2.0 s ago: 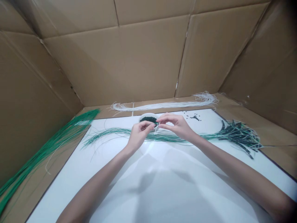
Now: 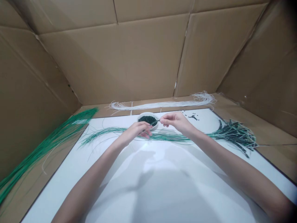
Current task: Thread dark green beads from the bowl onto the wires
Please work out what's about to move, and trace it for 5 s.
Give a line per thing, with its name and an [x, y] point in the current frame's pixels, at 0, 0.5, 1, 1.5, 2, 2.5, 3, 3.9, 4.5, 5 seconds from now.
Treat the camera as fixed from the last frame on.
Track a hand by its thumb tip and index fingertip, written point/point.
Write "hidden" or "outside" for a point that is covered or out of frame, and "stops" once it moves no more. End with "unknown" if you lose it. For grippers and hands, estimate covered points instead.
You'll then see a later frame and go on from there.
beaded green and white wire strand: [155, 123] [154, 127] [158, 126] [160, 130] [160, 130] [158, 126] [159, 127] [154, 122] [154, 127] [156, 127]
left hand: [150, 126]/[153, 128] [155, 126]/[154, 130] [154, 128]/[156, 127] [155, 134]/[160, 130] [155, 133]/[160, 129] [155, 132]/[159, 128] [158, 130]/[159, 125] [147, 123]/[149, 116] [149, 126]/[148, 130] [150, 127]/[150, 130]
right hand: [160, 121]/[161, 123] [157, 126]/[155, 126] [160, 126]/[158, 126] [161, 131]/[161, 130] [162, 130]/[162, 130] [161, 127]/[161, 129] [163, 125]/[161, 129] [161, 122]/[159, 113] [160, 128]/[157, 120] [160, 133]/[153, 122]

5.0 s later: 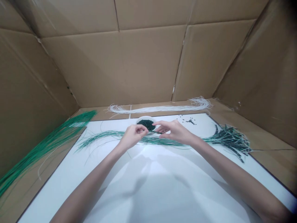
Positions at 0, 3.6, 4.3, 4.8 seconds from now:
single white wire: hidden [132, 111] [136, 86] [133, 95]
left hand: [147, 132]/[147, 135] [93, 104]/[100, 103] [91, 122]/[88, 121] [94, 118]/[94, 119]
right hand: [158, 138]/[151, 126] [130, 114]/[131, 112] [137, 87]/[137, 88] [134, 95]/[135, 98]

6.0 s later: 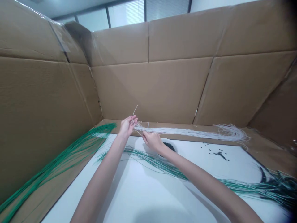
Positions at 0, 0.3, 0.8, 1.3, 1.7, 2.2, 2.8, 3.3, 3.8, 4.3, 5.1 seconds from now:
single white wire: [139, 133] [139, 135] [139, 126] [137, 128] [142, 124] [146, 126] [162, 114] [173, 124] [133, 155] [88, 169] [99, 160]
single thin green wire: hidden hidden hidden [101, 152] [99, 157] [102, 153] [119, 127] [159, 124] [127, 156] [149, 177] [148, 176]
left hand: [132, 118]/[132, 117] [130, 116]/[130, 116] [141, 126]/[142, 131] [134, 131]/[134, 135] [138, 128]/[140, 127] [143, 131]/[146, 132] [121, 128]/[122, 130] [82, 128]/[82, 129] unknown
right hand: [144, 136]/[143, 137] [147, 139]/[146, 141] [138, 123]/[138, 128] [161, 113]/[161, 116] [151, 121]/[151, 122] [152, 117]/[152, 119] [224, 96]/[228, 95] [277, 119]/[291, 121] [206, 121]/[207, 119] [161, 139]/[157, 141] [165, 141]/[162, 144]

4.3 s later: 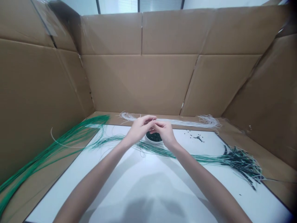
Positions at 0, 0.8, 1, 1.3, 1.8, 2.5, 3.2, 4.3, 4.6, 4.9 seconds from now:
single white wire: [88, 147] [97, 141] [98, 140] [98, 141] [97, 142] [94, 143] [98, 142] [98, 141] [94, 144] [93, 145]
single thin green wire: [141, 152] [140, 153] [140, 152] [139, 152] [141, 154] [141, 156] [143, 158] [144, 157] [146, 160] [146, 161]
left hand: [153, 121]/[156, 118] [152, 127]/[154, 124] [153, 128]/[155, 124] [152, 129]/[156, 129] [152, 129]/[152, 134] [149, 132]/[149, 135] [147, 133]/[148, 135] [145, 133]/[146, 134] [145, 136]/[147, 138] [146, 137]/[147, 140]
right hand: [151, 123]/[148, 125] [154, 125]/[152, 128] [155, 124]/[153, 128] [155, 125]/[153, 129] [154, 127]/[153, 129] [154, 130]/[153, 134] [154, 135]/[152, 136] [153, 138]/[150, 136] [156, 135]/[152, 136] [156, 134]/[153, 136]

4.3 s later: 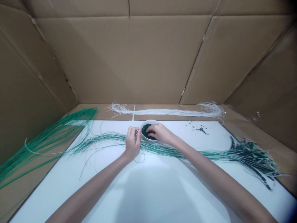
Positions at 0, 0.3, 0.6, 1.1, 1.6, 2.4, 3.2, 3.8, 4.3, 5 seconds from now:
single white wire: [72, 151] [67, 155] [65, 157] [70, 154] [74, 153] [77, 153] [80, 152] stops
single thin green wire: [139, 162] [142, 165] [142, 166] [143, 166] [147, 166] stops
pinch of dark green beads: hidden [151, 130] [151, 129] [157, 136] [158, 147] stops
left hand: [140, 131]/[142, 132] [140, 135]/[142, 137] [142, 136]/[143, 139] [145, 141]/[146, 141] [152, 149]/[153, 150] [152, 150]/[153, 150] [154, 151]/[156, 150] stops
right hand: [149, 135]/[146, 133] [153, 131]/[149, 133] [153, 130]/[150, 132] [159, 138]/[156, 138] [161, 149]/[158, 147] stops

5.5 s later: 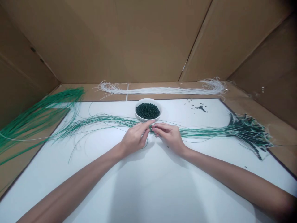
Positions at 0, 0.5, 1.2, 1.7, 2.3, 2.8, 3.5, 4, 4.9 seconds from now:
left hand: [148, 131]/[155, 121] [148, 130]/[151, 129] [147, 129]/[147, 129] [147, 129]/[147, 129] [147, 129]/[148, 129] stops

